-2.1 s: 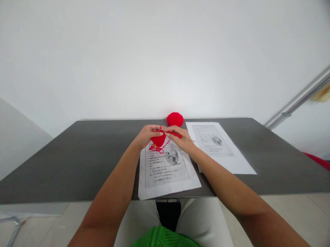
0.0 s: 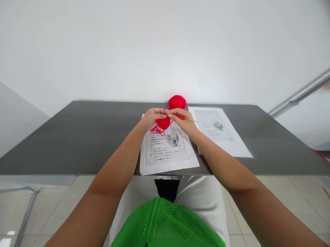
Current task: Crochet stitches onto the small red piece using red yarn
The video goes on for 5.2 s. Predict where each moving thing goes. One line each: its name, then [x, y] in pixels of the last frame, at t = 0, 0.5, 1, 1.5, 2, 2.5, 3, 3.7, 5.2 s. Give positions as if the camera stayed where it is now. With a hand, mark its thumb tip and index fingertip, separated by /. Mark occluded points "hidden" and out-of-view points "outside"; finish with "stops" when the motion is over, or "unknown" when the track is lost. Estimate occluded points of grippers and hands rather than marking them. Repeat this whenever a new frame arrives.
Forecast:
small red crocheted piece: [163, 123] [164, 123] [164, 114] [175, 83] [177, 87] [171, 86] [166, 85] [167, 90] [169, 90]
red-handled crochet hook: [180, 117] [181, 116] [188, 109] [212, 72] [217, 71] [220, 69] [217, 67] [224, 71] [206, 86]
yellow stitch marker: [161, 129] [162, 130] [163, 116] [165, 91] [169, 95] [162, 94] [152, 88] hidden hidden
left hand: [168, 117]/[169, 113] [169, 117]/[169, 113] [171, 109]/[172, 105] [184, 68]/[182, 61] [189, 73]/[188, 68] [182, 69]/[184, 68] [175, 69]/[174, 68] [178, 77]/[178, 73] [173, 74]/[178, 71]
right hand: [168, 115]/[166, 115] [168, 114]/[166, 115] [175, 106]/[173, 106] [188, 66]/[183, 62] [190, 71]/[190, 68] [193, 65]/[190, 60] [195, 64]/[191, 65] [200, 70]/[193, 73] [186, 77]/[176, 80]

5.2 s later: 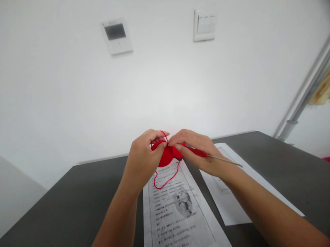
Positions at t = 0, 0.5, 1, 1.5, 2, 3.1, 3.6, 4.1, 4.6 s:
small red crocheted piece: [165, 156] [165, 149] [164, 146] [161, 143] [164, 147] [160, 155] [162, 152] [162, 155] [164, 150]
red-handled crochet hook: [199, 152] [197, 155] [192, 160] [194, 152] [198, 148] [197, 152] [199, 150] [198, 150] [187, 158]
left hand: [165, 141]/[169, 136] [167, 137]/[162, 126] [169, 134]/[164, 125] [161, 133]/[159, 124] [167, 140]/[166, 133] [165, 147]/[162, 144] [165, 144]/[168, 143] [169, 143]/[168, 129] [169, 137]/[163, 123]
right hand: [177, 147]/[168, 150] [177, 151]/[169, 145] [175, 148]/[169, 143] [177, 144]/[169, 141] [179, 145]/[172, 148] [176, 151]/[168, 152] [178, 147]/[167, 146] [176, 148]/[168, 148] [171, 148]/[163, 145]

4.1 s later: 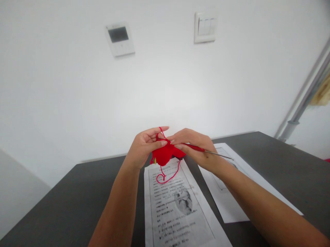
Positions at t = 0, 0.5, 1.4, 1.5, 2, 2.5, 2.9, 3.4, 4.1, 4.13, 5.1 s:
small red crocheted piece: [163, 153] [165, 148] [159, 158] [160, 158] [158, 159] [147, 155] [146, 157] [147, 159] [151, 161] [152, 161] [161, 155]
red-handled crochet hook: [197, 148] [187, 156] [196, 150] [196, 150] [199, 147] [202, 145] [204, 147] [205, 146] [210, 144] [211, 143] [199, 157]
yellow stitch marker: [155, 161] [156, 157] [150, 165] [150, 166] [150, 169] hidden hidden hidden hidden hidden [151, 163]
left hand: [169, 142]/[169, 128] [169, 136]/[164, 122] [166, 147]/[172, 135] [166, 148]/[173, 135] [167, 149]/[172, 135] [156, 147]/[168, 136] [154, 148]/[166, 139] [155, 151]/[166, 142] [157, 154]/[165, 147] [157, 154]/[165, 147] [169, 146]/[171, 134]
right hand: [176, 146]/[168, 146] [171, 147]/[163, 143] [174, 150]/[168, 146] [174, 149]/[169, 146] [177, 147]/[169, 145] [179, 145]/[173, 144] [181, 151]/[175, 150] [183, 152]/[178, 152] [189, 151]/[184, 152] [189, 151]/[184, 152] [177, 153]/[168, 153]

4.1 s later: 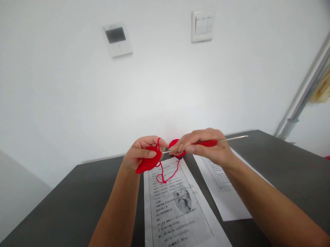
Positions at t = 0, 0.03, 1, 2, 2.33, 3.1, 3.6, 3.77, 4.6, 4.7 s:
small red crocheted piece: [149, 161] [149, 160] [159, 155] [156, 156] [159, 157] stops
red-handled crochet hook: [206, 143] [207, 143] [195, 156] [201, 140] [205, 142] [202, 149] stops
yellow stitch marker: hidden hidden [149, 163] [141, 163] hidden hidden hidden hidden hidden hidden
left hand: [155, 154]/[163, 147] [155, 154]/[163, 147] [166, 146]/[169, 134] [164, 144]/[165, 136] [167, 146]/[167, 138] [164, 144]/[166, 135] stops
right hand: [185, 150]/[180, 152] [185, 150]/[181, 151] [174, 153]/[165, 153] [183, 141]/[177, 144] [184, 144]/[178, 147] [180, 146]/[168, 149] [180, 146]/[170, 150] stops

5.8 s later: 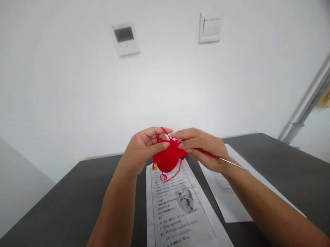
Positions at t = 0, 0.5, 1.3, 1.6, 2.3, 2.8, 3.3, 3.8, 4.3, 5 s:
small red crocheted piece: [167, 157] [167, 158] [170, 161] [171, 161] [170, 158] [171, 156] [173, 155] [162, 145] [159, 143] [174, 134]
red-handled crochet hook: [208, 154] [205, 153] [207, 153] [206, 151] [210, 145] [210, 145] [205, 148] [202, 143] [190, 156] [176, 173]
yellow stitch marker: [156, 166] [155, 168] [160, 170] [161, 171] [160, 168] [162, 170] [166, 166] [156, 157] [157, 154] [175, 145]
left hand: [172, 144]/[172, 133] [173, 145]/[172, 129] [178, 148]/[175, 129] [177, 149]/[175, 128] [174, 146]/[174, 129] [169, 138]/[173, 129] [177, 147]/[172, 146] [160, 138]/[159, 141] [158, 135]/[155, 139] [161, 128]/[160, 130]
right hand: [188, 150]/[179, 152] [183, 152]/[177, 152] [183, 153]/[177, 151] [184, 149]/[176, 150] [186, 146]/[182, 144] [186, 145]/[183, 144] [185, 145]/[178, 146] [182, 136]/[177, 143] [179, 167]/[173, 172] [174, 135]/[171, 136]

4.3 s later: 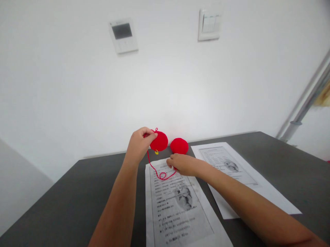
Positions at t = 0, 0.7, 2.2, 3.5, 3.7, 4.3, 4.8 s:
small red crocheted piece: [159, 141] [174, 133] [167, 132] stops
red-handled crochet hook: [190, 154] [176, 171] stops
yellow stitch marker: [157, 152] [175, 143] [179, 137] [180, 141] stops
left hand: [157, 134]/[154, 138] [161, 127]/[159, 129] [174, 129]/[172, 148] [175, 131]/[170, 150] [176, 131]/[170, 150] [173, 130]/[168, 153] [174, 131]/[167, 152]
right hand: [178, 165]/[173, 170] [174, 133]/[170, 135] [177, 135]/[180, 147] [177, 137]/[180, 148] [178, 137]/[181, 149] [178, 139]/[181, 150] [176, 140]/[181, 150]

